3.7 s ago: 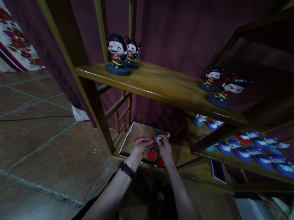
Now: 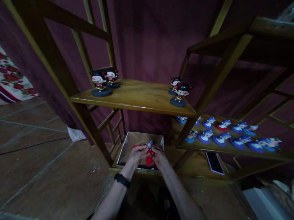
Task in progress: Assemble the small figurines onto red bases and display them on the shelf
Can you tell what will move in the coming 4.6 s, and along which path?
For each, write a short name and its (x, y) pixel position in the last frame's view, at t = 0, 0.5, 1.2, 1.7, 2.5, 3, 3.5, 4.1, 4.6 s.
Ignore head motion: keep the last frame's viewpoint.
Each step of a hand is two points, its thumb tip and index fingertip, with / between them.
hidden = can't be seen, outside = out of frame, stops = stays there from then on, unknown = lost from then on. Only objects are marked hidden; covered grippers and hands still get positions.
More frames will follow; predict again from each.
white-haired figurine on red base: (150, 147) (153, 161) (153, 181) (151, 186) (148, 189) (139, 186) (143, 183) (148, 187) (150, 191)
right hand: (152, 148)/(152, 146) (159, 164)/(156, 162) (159, 195)/(156, 187) (155, 204)/(153, 192) (154, 200)/(152, 191) (154, 191)/(152, 184) (156, 188)/(154, 180) (152, 200)/(150, 188) (155, 203)/(151, 191)

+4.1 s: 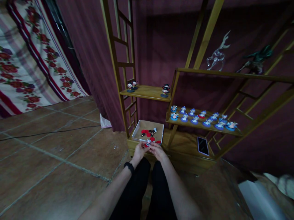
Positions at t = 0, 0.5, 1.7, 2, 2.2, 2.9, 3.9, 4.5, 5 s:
white-haired figurine on red base: (148, 143) (149, 144) (145, 111) (147, 90) (151, 86) (157, 88) stops
right hand: (149, 146)/(149, 143) (151, 147)/(150, 144) (157, 143)/(156, 141) (159, 143)/(157, 141) (159, 143)/(157, 142) (157, 142)/(155, 141) (152, 143)/(152, 143) (155, 131)/(153, 131) (153, 131)/(153, 129)

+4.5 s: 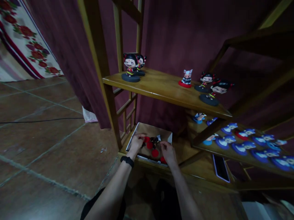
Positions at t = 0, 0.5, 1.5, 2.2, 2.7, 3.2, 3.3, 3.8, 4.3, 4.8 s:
small white-haired figurine: (158, 139) (159, 138) (161, 136) (162, 135) (162, 134) (161, 134) (161, 134) (160, 135) (160, 136) (154, 133)
right hand: (162, 145)/(159, 144) (158, 140)/(156, 136) (162, 138)/(161, 133) (162, 135)/(161, 133) (164, 134)/(163, 133) (162, 135)/(161, 133) (162, 135)/(162, 134) (161, 136)/(159, 134) (159, 136)/(158, 135) (158, 137)/(157, 133)

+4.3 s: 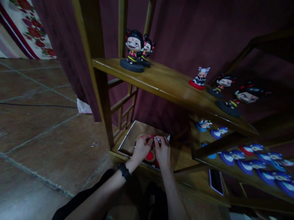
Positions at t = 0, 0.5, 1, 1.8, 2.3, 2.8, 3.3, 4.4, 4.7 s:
small white-haired figurine: (158, 140) (151, 135) (153, 137) (152, 135) (153, 135) (153, 136) (151, 135) (155, 137) (156, 137)
left hand: (153, 140)/(155, 140) (150, 139)/(150, 137) (154, 138)/(152, 137) (151, 137)/(151, 136) (151, 138)/(151, 135) (152, 139)/(152, 136) (154, 141)/(152, 135) (154, 138)/(153, 134) (155, 137)/(155, 133)
right hand: (156, 140)/(155, 138) (155, 140)/(154, 136) (155, 140)/(154, 137) (156, 138)/(154, 136) (158, 138)/(156, 136) (157, 139)/(156, 138) (155, 139)/(154, 136) (160, 139)/(158, 136) (161, 138)/(161, 136)

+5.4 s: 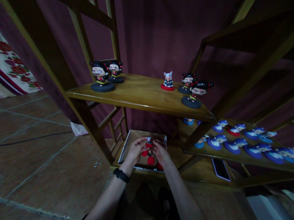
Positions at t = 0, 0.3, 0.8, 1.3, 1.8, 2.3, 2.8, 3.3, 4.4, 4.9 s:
small white-haired figurine: (149, 141) (150, 138) (150, 138) (149, 137) (147, 140) (145, 145) (138, 145) (137, 139) (135, 138) (134, 138)
round red base: (149, 145) (150, 144) (150, 143) (149, 142) (148, 145) (146, 150) (138, 149) (137, 142) stops
round red base: (151, 161) (151, 161) (151, 161) (151, 161) (151, 161) (151, 161) (151, 161) (151, 161) (141, 157) (139, 160)
left hand: (148, 142)/(148, 139) (150, 143)/(150, 140) (150, 144)/(150, 139) (150, 144)/(148, 138) (150, 148)/(146, 142) (148, 154)/(143, 147) (143, 151)/(137, 145) (141, 145)/(137, 140) (139, 144)/(135, 139) (139, 144)/(135, 138)
right hand: (154, 142)/(153, 140) (154, 142)/(153, 139) (154, 142)/(153, 139) (154, 142)/(153, 139) (153, 145)/(152, 142) (157, 147)/(155, 144) (163, 152)/(160, 151) (160, 161)/(157, 160) (145, 157)/(143, 156) (154, 155)/(147, 151)

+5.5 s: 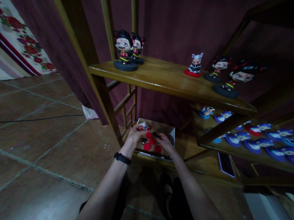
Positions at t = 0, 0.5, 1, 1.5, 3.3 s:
right hand: (155, 139)/(156, 137) (149, 146)/(149, 142) (149, 144)/(148, 140) (149, 146)/(148, 140) (148, 147)/(146, 141)

